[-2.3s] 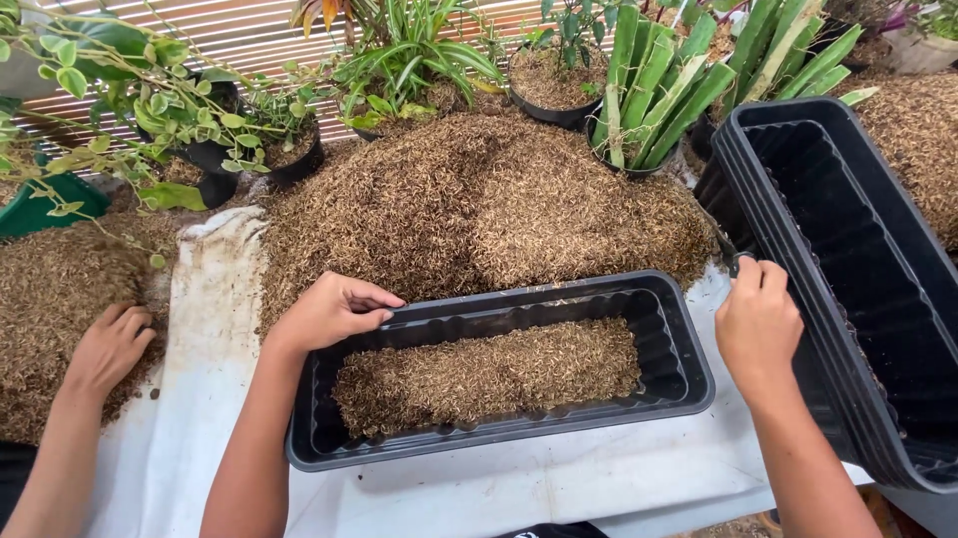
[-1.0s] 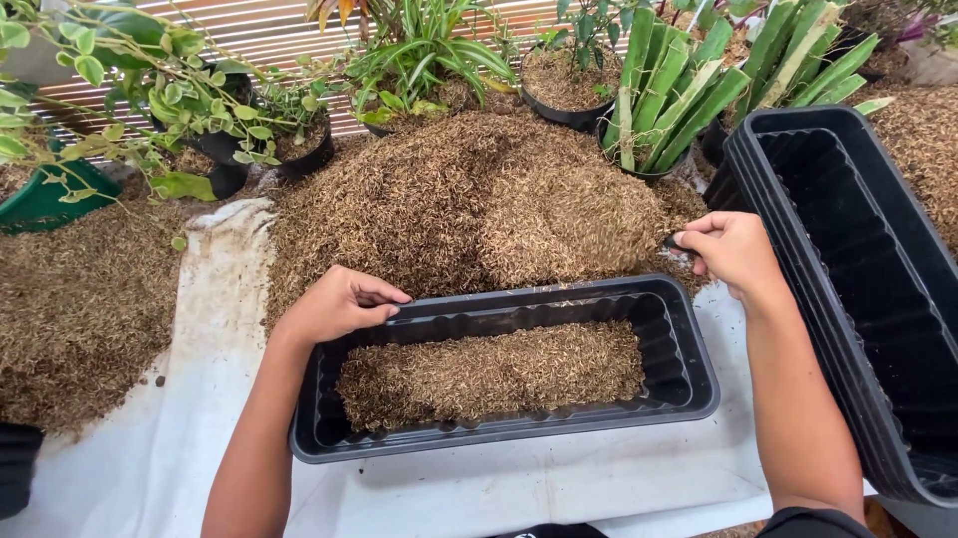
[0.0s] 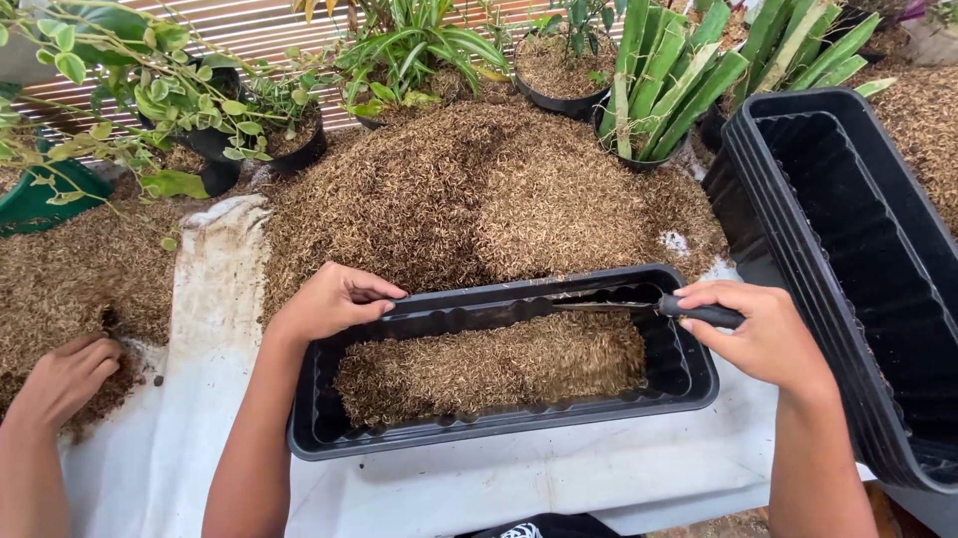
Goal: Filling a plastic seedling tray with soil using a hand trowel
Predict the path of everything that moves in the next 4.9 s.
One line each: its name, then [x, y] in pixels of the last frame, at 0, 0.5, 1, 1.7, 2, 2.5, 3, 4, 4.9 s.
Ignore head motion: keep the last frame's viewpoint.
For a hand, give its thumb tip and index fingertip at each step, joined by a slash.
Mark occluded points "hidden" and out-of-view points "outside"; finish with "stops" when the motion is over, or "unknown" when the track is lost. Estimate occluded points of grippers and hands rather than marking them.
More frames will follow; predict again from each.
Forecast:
metal hand trowel with black handle: [641, 305] [734, 263] [686, 267] [661, 263] [668, 255] [665, 245] [627, 309] [676, 280] [655, 253]
right hand: [691, 327]/[686, 302] [748, 297]/[757, 280] [699, 300]/[707, 288] [666, 270]/[671, 261] [685, 270]/[694, 260] [700, 259]/[702, 246] [671, 317]/[661, 296] [683, 310]/[689, 293] [685, 262]/[681, 254]

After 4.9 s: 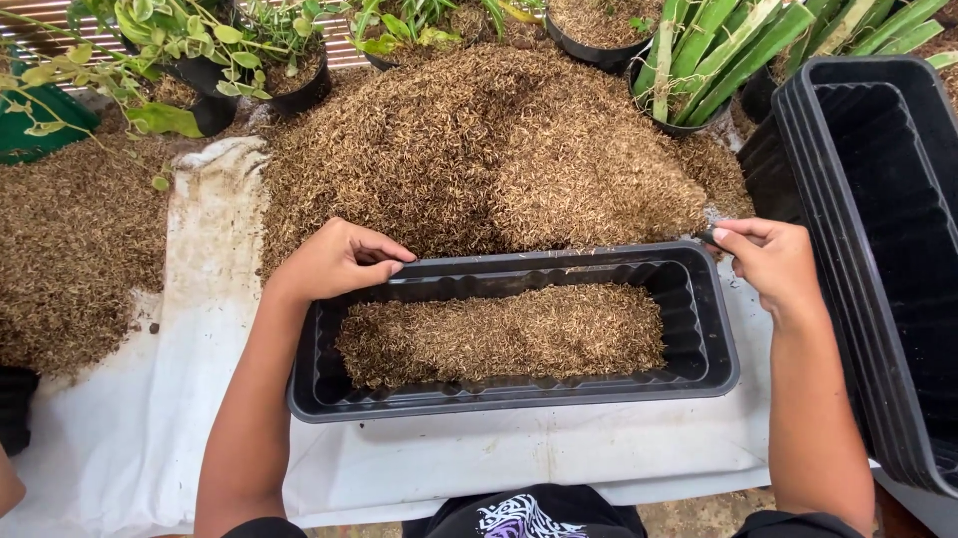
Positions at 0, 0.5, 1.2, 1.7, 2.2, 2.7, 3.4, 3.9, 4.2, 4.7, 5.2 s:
metal hand trowel with black handle: [689, 224] [663, 216] [563, 279] [757, 214] [730, 192] [663, 221] [661, 183] [503, 268] [450, 308] [737, 197] [703, 256]
left hand: [389, 273]/[410, 260] [385, 266]/[409, 262] [381, 261]/[408, 259] [379, 265]/[408, 259] [377, 265]/[407, 260] [379, 260]/[407, 259] [372, 259]/[406, 257] [365, 232]/[407, 236] [373, 234]/[404, 241] [392, 245]/[364, 256] [379, 258]/[388, 253]
right hand: [721, 236]/[716, 227] [709, 235]/[700, 218] [612, 300]/[600, 280] [765, 246]/[781, 231] [738, 221]/[749, 201] [684, 230]/[683, 214] [709, 197]/[700, 191] [547, 264]/[529, 254] [498, 312]/[481, 295] [757, 249]/[774, 226] [703, 289]/[711, 274]

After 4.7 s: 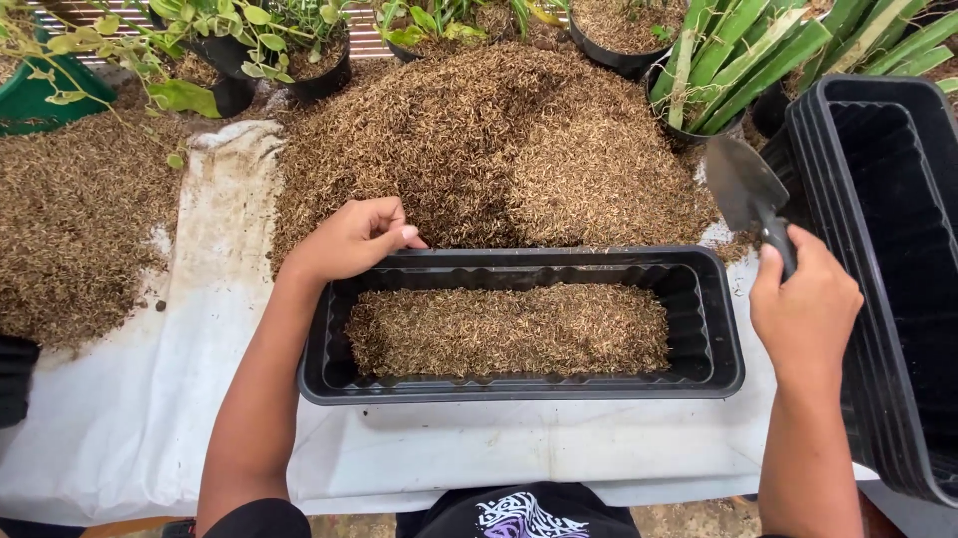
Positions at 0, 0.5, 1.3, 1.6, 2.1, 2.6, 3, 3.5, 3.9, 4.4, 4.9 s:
metal hand trowel with black handle: [757, 203] [715, 261] [683, 223] [695, 206] [578, 217] [442, 319] [466, 282] [752, 232] [668, 219] [688, 214] [683, 216]
left hand: [411, 234]/[383, 243] [397, 246]/[407, 241] [400, 238]/[396, 241] [402, 222]/[402, 231] [386, 197]/[394, 218] [388, 206]/[397, 219] [394, 208]/[400, 217] [411, 242]/[404, 240] [406, 241]/[406, 239] stops
right hand: [775, 255]/[792, 233] [714, 295]/[722, 280] [719, 230]/[712, 225] [733, 217]/[726, 210] [624, 225]/[609, 212] [475, 322]/[466, 313] [522, 285]/[502, 274] [759, 263]/[775, 253] [672, 243]/[681, 228] [727, 239]/[721, 232] [737, 234]/[725, 229]

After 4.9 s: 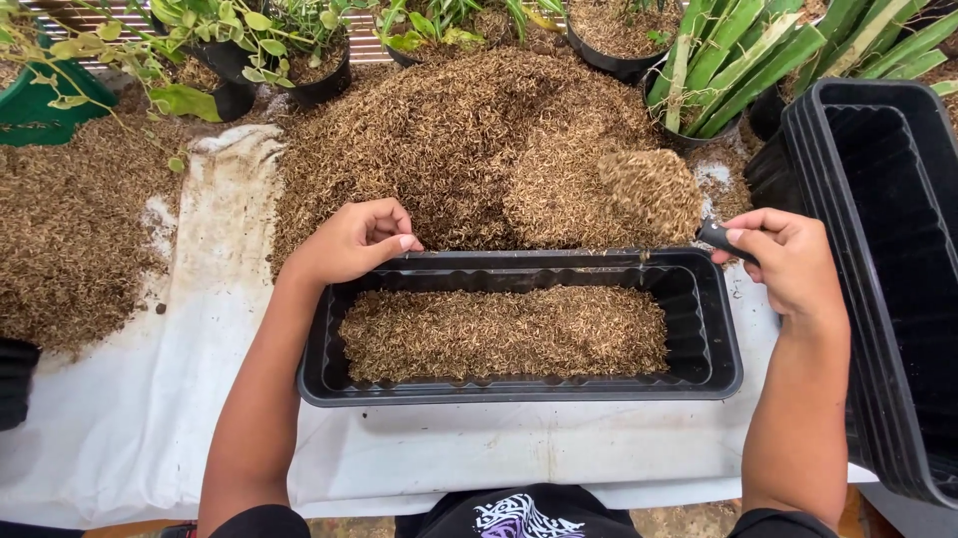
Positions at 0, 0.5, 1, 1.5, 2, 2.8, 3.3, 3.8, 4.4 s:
metal hand trowel with black handle: [683, 217] [675, 283] [765, 223] [682, 229] [672, 226] [683, 207] [597, 300] [590, 308] [748, 266]
right hand: [736, 235]/[725, 229] [734, 292]/[725, 275] [796, 274]/[810, 244] [698, 260]/[694, 246] [698, 237]/[695, 227] [731, 225]/[718, 211] [648, 302]/[626, 293] [645, 324]/[621, 302] [768, 300]/[779, 291]

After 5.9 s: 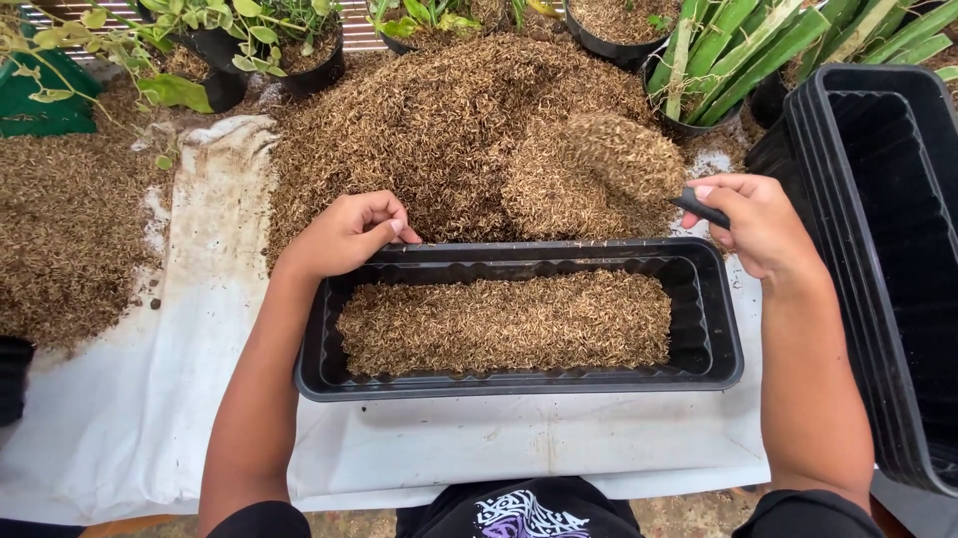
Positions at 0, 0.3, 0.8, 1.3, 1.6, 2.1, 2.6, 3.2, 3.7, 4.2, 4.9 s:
metal hand trowel with black handle: [659, 181] [567, 218] [476, 297] [747, 195] [735, 237] [654, 205] [643, 203] [685, 197] [622, 182] [448, 302] [541, 206]
left hand: [398, 228]/[406, 233] [398, 220]/[405, 227] [391, 213]/[398, 219] [394, 217]/[396, 224] [396, 219]/[398, 224] [396, 217]/[402, 225] [398, 216]/[404, 224] [396, 219]/[402, 223] [392, 213]/[397, 219] [387, 208]/[393, 212] [385, 209]/[393, 215]
right hand: [704, 192]/[687, 188] [616, 219]/[590, 214] [521, 298]/[502, 280] [763, 251]/[781, 229] [746, 269]/[757, 261] [663, 214]/[659, 204] [671, 211]/[663, 201] [725, 213]/[713, 204] [669, 197]/[650, 186] [494, 288]/[477, 289] [585, 240]/[573, 199]

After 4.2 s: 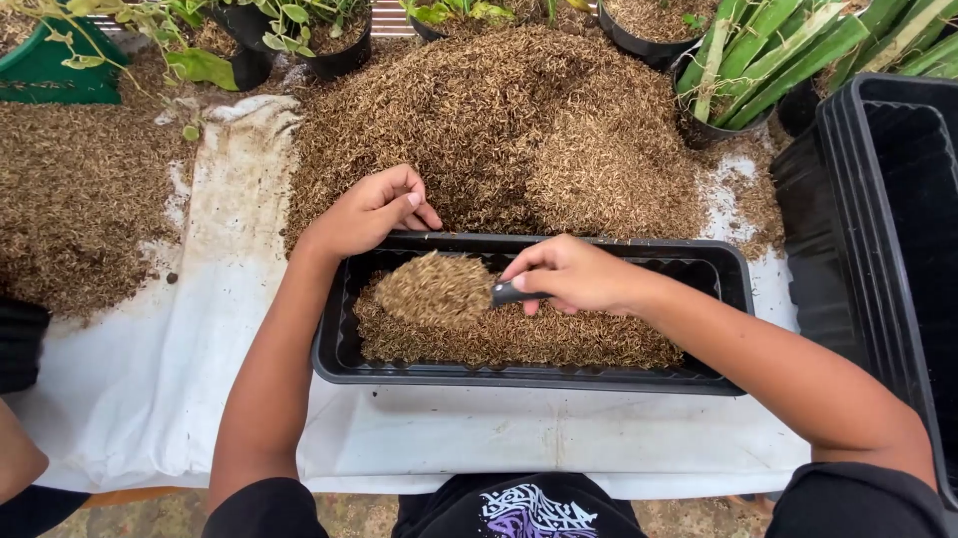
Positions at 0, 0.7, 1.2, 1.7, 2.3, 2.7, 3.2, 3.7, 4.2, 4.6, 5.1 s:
metal hand trowel with black handle: [472, 291] [575, 200] [736, 255] [664, 223] [695, 204] [712, 218] [712, 273] [760, 242] [738, 234] [662, 205] [721, 194]
right hand: [520, 280]/[501, 281] [619, 237]/[610, 194] [754, 308]/[758, 291] [685, 229]/[682, 221] [739, 224]/[726, 215] [765, 234]/[750, 225] [765, 281]/[748, 270] [800, 287]/[807, 249] [754, 268]/[757, 258] [688, 210]/[684, 204] [771, 217]/[759, 209]

